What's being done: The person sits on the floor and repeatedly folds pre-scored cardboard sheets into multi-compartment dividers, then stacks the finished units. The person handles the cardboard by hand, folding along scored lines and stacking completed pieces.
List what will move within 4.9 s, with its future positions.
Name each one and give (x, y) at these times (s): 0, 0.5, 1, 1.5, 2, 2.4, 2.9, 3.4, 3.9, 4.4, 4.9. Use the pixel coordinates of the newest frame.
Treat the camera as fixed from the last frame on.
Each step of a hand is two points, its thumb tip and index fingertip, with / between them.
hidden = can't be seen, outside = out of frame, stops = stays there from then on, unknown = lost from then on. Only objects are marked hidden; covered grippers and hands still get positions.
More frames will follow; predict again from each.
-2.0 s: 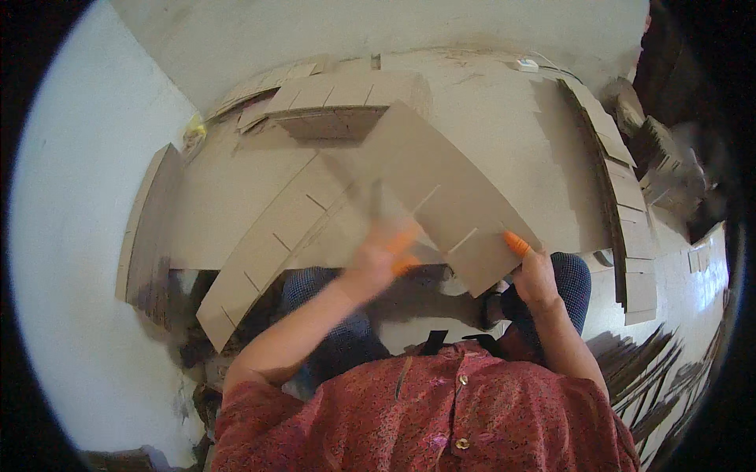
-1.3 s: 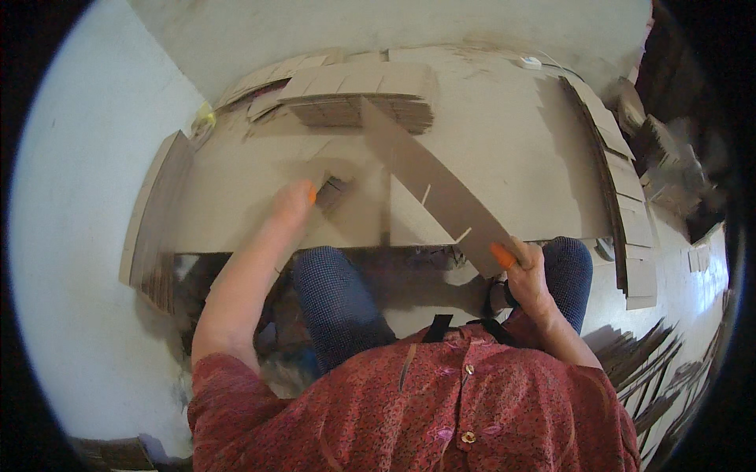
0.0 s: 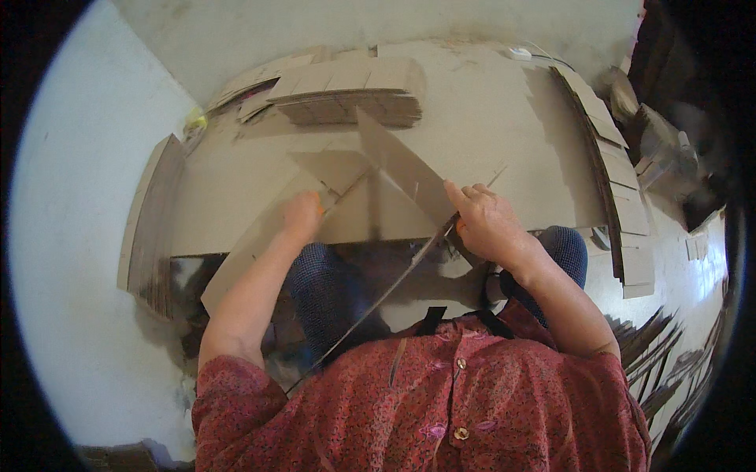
short slotted cardboard strip: (411, 175) (397, 159) (436, 177) (434, 184) (437, 184) (423, 185) (453, 186) (514, 131) (533, 112) (553, 123) (576, 137)
long slotted cardboard strip: (404, 274) (393, 291) (425, 292) (412, 295) (416, 300) (417, 308) (434, 289) (471, 233) (485, 211) (493, 217) (493, 217)
long slotted cardboard strip: (272, 230) (301, 260) (372, 267) (380, 276) (385, 276) (383, 271) (385, 256) (445, 215) (463, 192) (456, 199) (456, 199)
long slotted cardboard strip: hidden hidden (306, 198) (306, 198) (278, 229) (283, 232) (352, 248) (434, 185) (453, 164) (430, 191) (420, 167)
short slotted cardboard strip: (343, 77) (343, 77) (343, 77) (343, 77) (343, 77) (343, 77) (343, 77) (344, 77) (336, 77) (513, 101) (534, 128)
left hand: (317, 207)/(309, 206) (353, 185)/(350, 187) (405, 203)/(399, 209) (358, 201)/(341, 184) (316, 214)/(308, 212) (318, 171)/(308, 174) (399, 163)/(389, 168) (380, 104)/(370, 71) (367, 89)/(366, 80) (464, 181)/(463, 152) (382, 202)/(383, 191)
right hand: (461, 220)/(450, 181) (474, 227)/(459, 185) (499, 230)/(484, 192) (500, 229)/(485, 197) (507, 238)/(485, 197) (506, 248)/(484, 206) (512, 236)/(494, 200) (554, 171)/(539, 144) (553, 145)/(552, 117) (570, 165)/(562, 153) (593, 203)/(589, 193)

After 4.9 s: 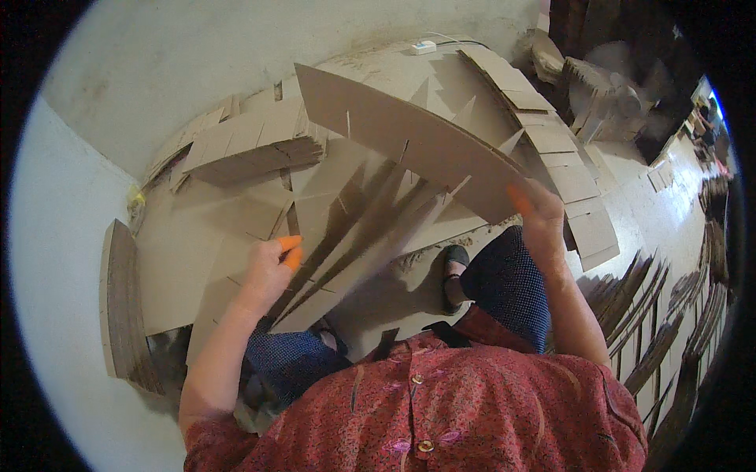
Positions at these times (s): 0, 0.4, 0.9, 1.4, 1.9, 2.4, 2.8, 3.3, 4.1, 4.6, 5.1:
short slotted cardboard strip: (454, 140) (479, 153) (479, 153) (479, 153) (479, 153) (479, 153) (479, 153) (437, 128) (436, 121) stops
long slotted cardboard strip: (384, 250) (384, 250) (384, 250) (415, 257) (419, 256) (429, 264) (424, 268) (403, 236) (372, 244) stops
long slotted cardboard strip: (360, 236) (360, 236) (360, 236) (360, 236) (411, 208) (386, 234) (361, 239) (356, 213) (336, 221) stops
long slotted cardboard strip: (325, 206) (328, 203) (326, 211) (344, 198) (344, 198) (345, 208) (328, 210) (314, 192) (293, 201) stops
short slotted cardboard strip: (416, 139) (423, 146) (422, 170) (425, 163) (427, 177) (431, 180) (424, 184) (402, 166) (402, 159) stops
short slotted cardboard strip: (244, 133) (244, 133) (244, 133) (244, 133) (244, 133) (244, 133) (244, 133) (251, 131) (341, 137) (361, 159) (365, 185)
left hand: (297, 251)/(298, 239) (287, 252)/(287, 242) (280, 249)/(276, 236) (413, 239)/(410, 217) (422, 220)/(410, 198) (388, 190)/(369, 179) (341, 185)/(329, 187) (288, 151)/(270, 125) (352, 188)/(360, 165) (287, 130)/(278, 117) (306, 179)/(293, 171)
right hand: (514, 193)/(509, 183) (511, 201)/(506, 190) (497, 213)/(493, 204) (494, 219)/(490, 212) (495, 231)/(493, 221) (495, 240)/(494, 219) (501, 239)/(485, 204) (473, 195)/(457, 169) (437, 163)/(424, 154) (456, 219)/(449, 212) (444, 232)/(454, 186)

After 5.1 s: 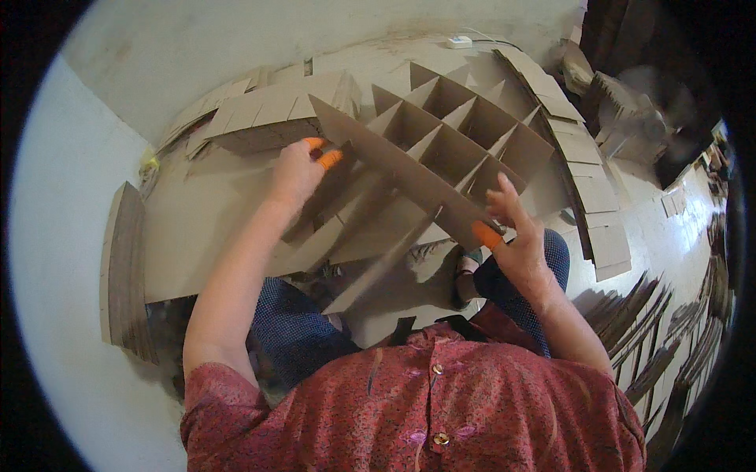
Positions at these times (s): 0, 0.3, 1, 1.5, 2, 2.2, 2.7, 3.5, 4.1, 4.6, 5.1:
long slotted cardboard strip: (425, 227) (440, 234) (464, 205) (453, 211) (453, 211) (453, 211) (453, 211) (453, 211) (453, 211) (453, 211) (460, 218)
long slotted cardboard strip: (372, 201) (393, 197) (402, 189) (402, 178) (402, 178) (402, 178) (402, 178) (406, 178) (415, 176) stops
long slotted cardboard strip: (333, 177) (333, 177) (352, 170) (350, 156) (350, 156) (350, 156) (350, 156) (350, 156) (367, 156) stops
short slotted cardboard strip: (402, 169) (404, 170) (420, 182) stops
short slotted cardboard strip: (272, 106) (272, 106) (270, 104) (282, 113) (324, 227) (333, 224) (327, 255) (328, 253) (336, 234) (333, 232) (338, 264)
left hand: (336, 156)/(323, 147) (380, 206)/(371, 179) (320, 133)/(305, 108) (332, 149)/(341, 131) (284, 154)/(274, 135) (284, 158)/(283, 147) (298, 195)/(288, 181) (353, 250)/(348, 237) (310, 215)/(305, 206) (329, 210)/(328, 180) (327, 214)/(319, 194)
right hand: (476, 225)/(492, 181) (487, 225)/(468, 185) (487, 215)/(471, 183) (458, 186)/(455, 169) (474, 258)/(462, 245) (465, 264)/(458, 259) (459, 258)/(463, 213) (467, 277)/(439, 237) (470, 276)/(448, 240) (478, 277)/(449, 237) (475, 224)/(503, 179)

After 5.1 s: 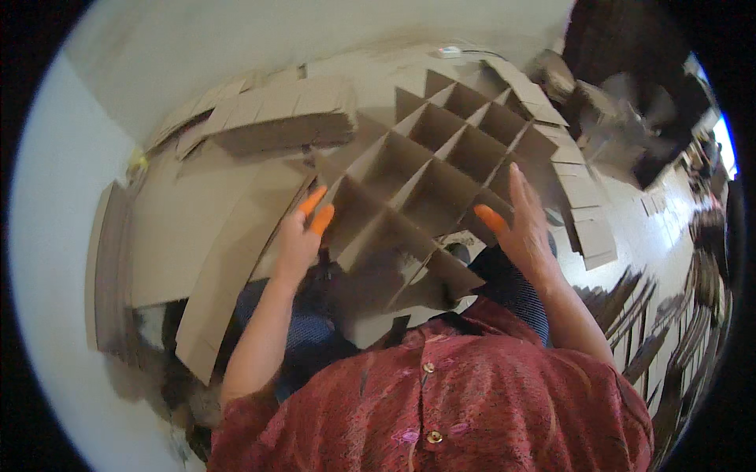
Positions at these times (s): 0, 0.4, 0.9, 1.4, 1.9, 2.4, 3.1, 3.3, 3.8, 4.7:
short slotted cardboard strip: (494, 116) (473, 115) (541, 35) hidden hidden hidden hidden hidden hidden hidden
short slotted cardboard strip: (278, 103) (278, 103) (278, 103) (269, 104) (374, 170) (347, 191) (357, 191) (358, 201) (363, 206) (368, 198)
long slotted cardboard strip: (234, 260) (234, 260) (234, 260) (234, 260) (234, 260) (228, 270) (352, 299) (362, 300) (369, 297) (366, 332)
long slotted cardboard strip: hidden hidden hidden hidden hidden hidden (238, 258) (238, 258) (238, 258) (225, 287)
left hand: (333, 210)/(323, 192) (430, 234)/(426, 209) (313, 131)/(300, 108) (297, 106)/(301, 102) (336, 238)/(320, 209) (250, 227)/(247, 227) (376, 255)/(374, 256) (384, 250)/(392, 224) (377, 246)/(364, 207) (295, 271)/(276, 235)
right hand: (476, 216)/(501, 175) (443, 217)/(456, 179) (575, 162)/(568, 131) (515, 187)/(519, 160) (442, 209)/(435, 202) (432, 244)/(425, 236) (441, 232)/(439, 229) (441, 230)/(438, 226) (446, 257)/(446, 244) (435, 233)/(418, 207)

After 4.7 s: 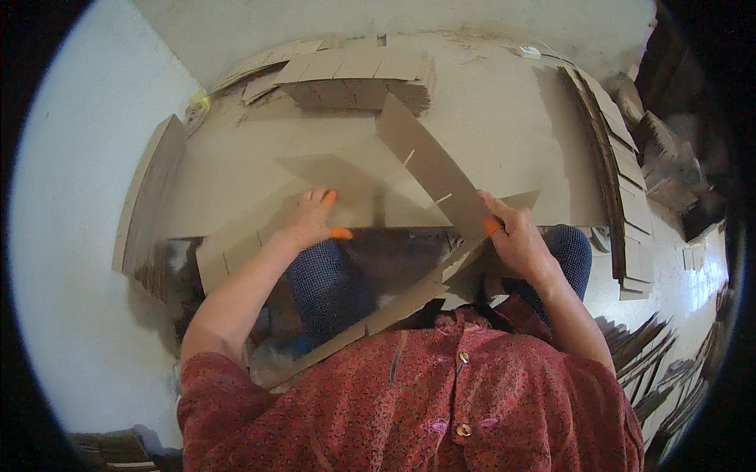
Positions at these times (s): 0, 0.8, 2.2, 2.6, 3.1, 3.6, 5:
short slotted cardboard strip: (437, 171) (440, 148) (466, 160) (469, 192) (490, 172) (493, 144) (518, 132)
long slotted cardboard strip: (408, 301) (418, 296) (461, 293) (470, 292) (461, 290) (470, 280) (475, 242)
long slotted cardboard strip: (272, 230) (297, 226) (405, 261) (453, 266) (456, 245) (468, 233) (467, 201)
long slotted cardboard strip: hidden hidden (360, 199) (360, 199) (350, 210) (371, 223) (432, 177)
left hand: (344, 230)/(334, 192) (360, 165)/(351, 163) (445, 226)/(444, 226) (469, 220)/(463, 214) (371, 225)/(375, 214) (404, 166)/(400, 160) (418, 102)/(406, 92)
right hand: (493, 222)/(482, 192) (504, 224)/(492, 175) (516, 236)/(508, 191) (516, 238)/(500, 206) (531, 229)/(523, 195) (545, 223)/(536, 184) (548, 169)/(534, 144)

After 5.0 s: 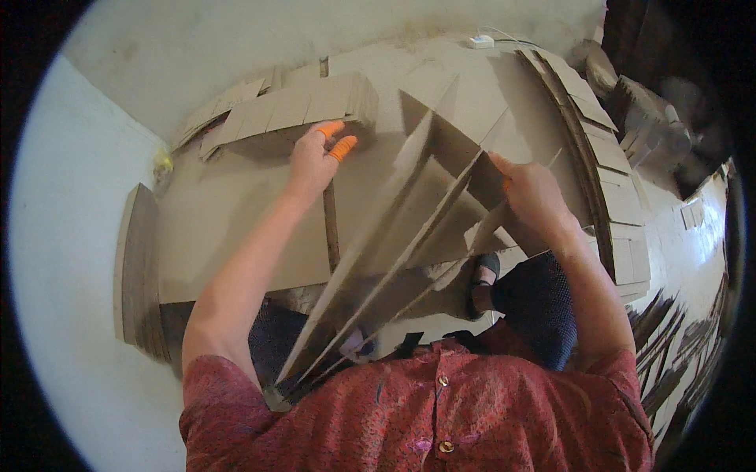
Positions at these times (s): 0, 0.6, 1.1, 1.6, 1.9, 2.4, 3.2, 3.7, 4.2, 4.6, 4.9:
short slotted cardboard strip: (463, 156) (474, 117) (504, 138) (536, 165) stops
long slotted cardboard strip: (431, 287) (439, 244) (436, 248) (436, 248) (436, 248) (436, 248) (456, 256) (453, 267) (467, 276) (482, 274) (488, 270)
long slotted cardboard strip: (402, 262) (410, 218) (426, 234) (426, 234) (426, 234) (426, 234) (426, 234) (440, 239) (420, 262) (429, 268) (436, 261)
long slotted cardboard strip: (366, 236) (390, 200) (378, 223) (377, 207) (373, 205) (411, 230) (411, 230) (411, 230) (411, 230) (395, 241) (387, 233)
short slotted cardboard strip: (287, 109) (292, 106) (486, 106) (478, 155) (486, 160) (476, 176) (472, 177) (482, 185) (485, 190) (489, 187) (487, 199)
left hand: (353, 140)/(341, 130) (322, 111)/(329, 93) (376, 216)/(372, 207) (345, 217)/(345, 205) (338, 217)/(338, 207) (376, 212)/(372, 184) (474, 257)/(463, 239) (434, 211)/(425, 196) (445, 219)/(439, 213) (407, 178)/(391, 168) (397, 184)/(383, 186)
right hand: (510, 185)/(491, 158) (489, 129)/(491, 113) (574, 187)/(570, 167) (564, 222)/(560, 209) (564, 232)/(560, 217) (546, 241)/(543, 231) (544, 245)/(541, 232) (545, 253)/(543, 241) (544, 255)/(542, 243) (547, 257)/(554, 212) (548, 263)/(534, 221)

